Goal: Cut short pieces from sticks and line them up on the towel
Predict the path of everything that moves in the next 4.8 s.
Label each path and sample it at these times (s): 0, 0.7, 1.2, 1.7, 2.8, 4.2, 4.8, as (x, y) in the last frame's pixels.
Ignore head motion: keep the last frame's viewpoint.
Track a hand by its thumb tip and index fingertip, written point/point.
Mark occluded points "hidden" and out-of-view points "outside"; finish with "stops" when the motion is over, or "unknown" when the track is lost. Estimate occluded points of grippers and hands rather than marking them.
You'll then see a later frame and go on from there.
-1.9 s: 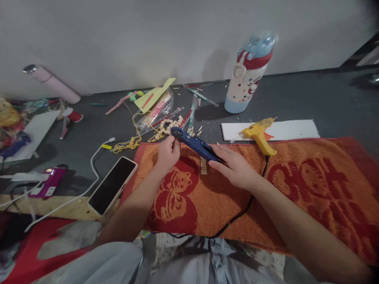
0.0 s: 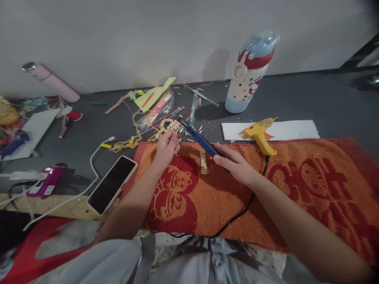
left hand: (179, 131)/(180, 138) (178, 136)/(177, 141) (180, 139)/(178, 144) (180, 139)/(178, 144) (200, 147)/(199, 142) (197, 143)/(195, 139) (178, 132)/(177, 141)
right hand: (212, 156)/(207, 146) (207, 167)/(204, 147) (207, 168)/(204, 147) (208, 164)/(204, 148) (205, 159)/(198, 146) (207, 157)/(200, 147) (207, 159)/(201, 147)

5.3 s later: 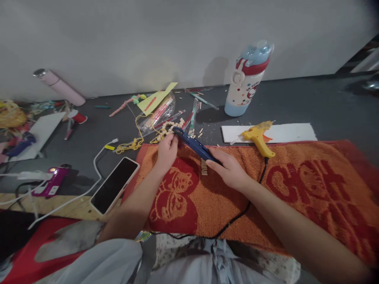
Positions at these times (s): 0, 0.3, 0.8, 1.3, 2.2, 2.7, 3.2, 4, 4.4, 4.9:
dark blue hand cutter: (196, 145) (196, 146) (193, 145) (193, 145) (193, 145) (195, 146) (195, 144) (193, 143) (209, 138) (218, 138)
left hand: (179, 136)/(177, 145) (181, 137)/(181, 140) (180, 138)/(181, 140) (175, 141)/(178, 142) stops
right hand: (207, 160)/(201, 151) (205, 164)/(201, 151) (206, 167)/(204, 148) (206, 168)/(204, 148) (206, 169)/(203, 150) (207, 166)/(203, 149) (208, 163)/(204, 149) (207, 162)/(201, 149) (220, 146)/(214, 153) (230, 139)/(217, 150)

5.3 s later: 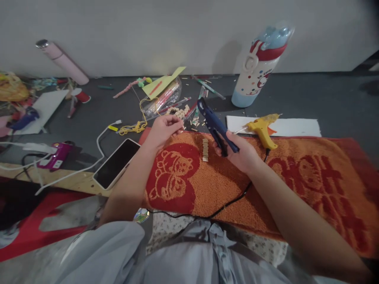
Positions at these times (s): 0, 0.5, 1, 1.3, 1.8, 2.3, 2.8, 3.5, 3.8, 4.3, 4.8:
dark blue hand cutter: (215, 125) (201, 128) (195, 130) (195, 129) (196, 129) (202, 128) (196, 130) stops
short wooden stick piece: (182, 121) (180, 115) (176, 119) (177, 119) (177, 119) (179, 114) (174, 118) stops
left hand: (185, 125)/(183, 126) (178, 115)/(176, 115) (181, 118)/(174, 118) (182, 118)/(175, 119) (182, 120)/(178, 119) (181, 115)/(180, 117) (180, 115)/(179, 119) (179, 115)/(178, 120) (179, 115)/(180, 120) (182, 118)/(183, 123) (181, 117)/(182, 124)
right hand: (226, 131)/(217, 138) (211, 154)/(207, 134) (206, 159)/(206, 134) (206, 159)/(207, 133) (210, 153)/(207, 134) (212, 146)/(205, 135) (208, 154)/(205, 135) (210, 150)/(205, 136) (210, 149)/(206, 135) (208, 154)/(205, 135) (209, 152)/(205, 136)

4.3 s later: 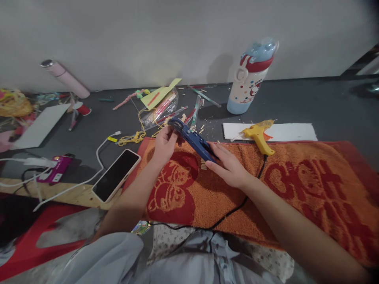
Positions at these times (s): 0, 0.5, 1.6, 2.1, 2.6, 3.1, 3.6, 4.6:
right hand: (206, 163)/(203, 144) (207, 162)/(203, 145) (209, 155)/(202, 146) (205, 163)/(201, 146) (206, 162)/(201, 146) (208, 160)/(202, 145) (206, 162)/(202, 147) (208, 159)/(202, 150)

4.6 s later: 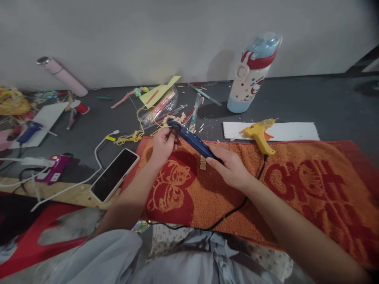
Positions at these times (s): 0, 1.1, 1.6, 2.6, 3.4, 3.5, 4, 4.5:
dark blue hand cutter: (194, 140) (193, 140) (195, 141) (214, 137) stops
short wooden stick piece: (172, 131) (172, 131) (173, 131) (202, 171) (205, 170) stops
left hand: (179, 129)/(176, 139) (177, 131)/(177, 135) (176, 132)/(178, 135) (203, 174)/(200, 171) (204, 173)/(199, 174) (204, 173)/(198, 175) (206, 174)/(197, 175) (209, 172)/(197, 177)
right hand: (207, 159)/(201, 150) (205, 164)/(201, 145) (206, 160)/(200, 148) (222, 140)/(219, 148) stops

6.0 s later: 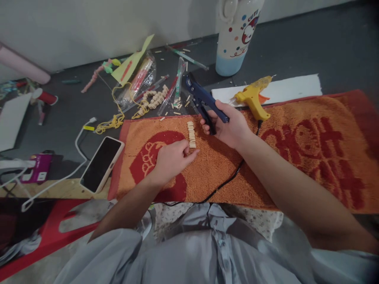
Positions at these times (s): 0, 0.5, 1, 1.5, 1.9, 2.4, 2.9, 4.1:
left hand: (197, 151)/(186, 156) (197, 151)/(186, 156) (196, 152)/(186, 155) (191, 145)/(185, 153) (184, 141)/(185, 145) (181, 140)/(185, 132) stops
right hand: (217, 94)/(206, 114) (216, 96)/(207, 114) (216, 96)/(206, 113) (215, 98)/(209, 114) (213, 99)/(208, 113) (211, 100)/(207, 115) (206, 105)/(206, 119) (205, 106)/(205, 119)

